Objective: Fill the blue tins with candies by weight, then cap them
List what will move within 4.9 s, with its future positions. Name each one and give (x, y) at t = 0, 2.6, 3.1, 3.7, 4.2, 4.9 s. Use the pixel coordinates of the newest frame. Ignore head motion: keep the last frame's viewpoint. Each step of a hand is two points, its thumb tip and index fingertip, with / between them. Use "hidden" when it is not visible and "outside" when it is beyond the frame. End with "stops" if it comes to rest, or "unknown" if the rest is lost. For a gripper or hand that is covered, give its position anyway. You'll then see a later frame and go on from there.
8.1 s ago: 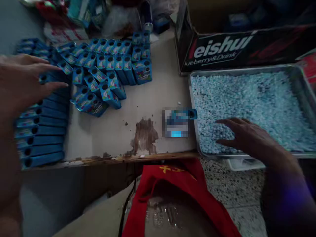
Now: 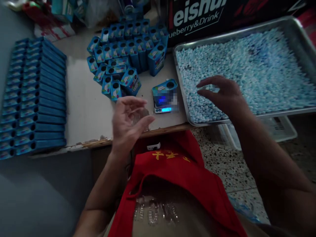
blue candy tin: (94, 45) (94, 45) (87, 39) outside (166, 88) (166, 89)

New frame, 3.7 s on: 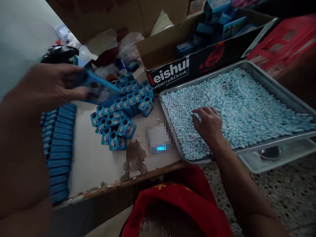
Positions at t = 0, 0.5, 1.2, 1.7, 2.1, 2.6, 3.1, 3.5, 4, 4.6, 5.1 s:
blue candy tin: (96, 88) (159, 132) stops
left hand: (97, 93)/(92, 77) (157, 138)/(163, 130) (131, 148)/(132, 140) (137, 156)/(140, 146) (145, 162)/(145, 151) (139, 159)/(139, 151) (136, 156)/(137, 150) (126, 161)/(127, 157) stops
right hand: (193, 115)/(190, 113) (172, 116)/(167, 118) (179, 112)/(179, 108) (201, 128)/(199, 126) (191, 131)/(193, 130) (163, 130)/(160, 133) (163, 129)/(156, 129) (192, 127)/(188, 121) (196, 132)/(192, 131) (184, 127)/(184, 124) (160, 128)/(160, 127)

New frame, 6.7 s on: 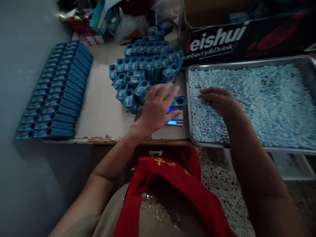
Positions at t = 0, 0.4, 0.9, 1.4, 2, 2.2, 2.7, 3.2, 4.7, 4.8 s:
blue candy tin: (177, 103) (106, 130) (74, 130) stops
blue candy tin: (130, 101) (130, 101) (130, 101) (131, 109) (177, 103) stops
left hand: (180, 110)/(178, 96) (108, 133)/(111, 124) (97, 130)/(88, 119) (133, 112)/(125, 107) (166, 112)/(160, 95) (151, 118)/(149, 109) (139, 123)/(140, 119) (143, 123)/(143, 119) (146, 125)/(147, 126) (145, 125)/(146, 126)

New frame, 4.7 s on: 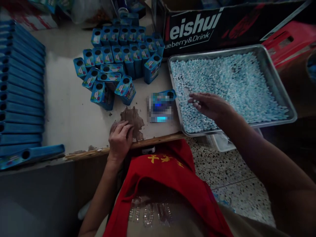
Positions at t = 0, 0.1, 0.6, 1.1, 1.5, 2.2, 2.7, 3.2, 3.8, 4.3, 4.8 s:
right hand: (189, 95)/(191, 96) (185, 95)/(188, 97) (183, 91)/(184, 88) (167, 95)/(168, 91) (167, 90)/(169, 89) (194, 104)/(190, 104) (186, 95)/(184, 92) (169, 97)/(168, 90) (189, 95)/(193, 96) (183, 94)/(187, 91) (186, 102)/(185, 100)

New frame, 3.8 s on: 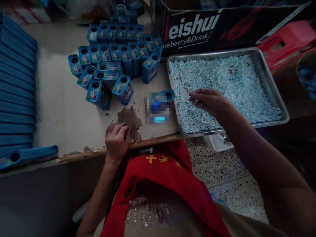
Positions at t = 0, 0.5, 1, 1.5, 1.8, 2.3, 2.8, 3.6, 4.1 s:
blue candy tin: (162, 99) (162, 99) (162, 99) (162, 99) (162, 99) (162, 99) (162, 99) (62, 128) (25, 153)
left hand: (129, 128)/(130, 129) (129, 128)/(130, 129) (129, 128)/(130, 128) (129, 128)/(130, 128) (129, 128)/(130, 128) (129, 128)/(129, 128) (129, 130)/(131, 129) (63, 131)/(61, 113) (43, 151)/(38, 140)
right hand: (187, 96)/(192, 97) (181, 94)/(186, 92) (184, 103)/(183, 101) (186, 107)/(185, 107) (180, 96)/(179, 94) (163, 84)/(165, 83) (187, 88)/(185, 89) (183, 98)/(175, 88) (135, 95)/(129, 90)

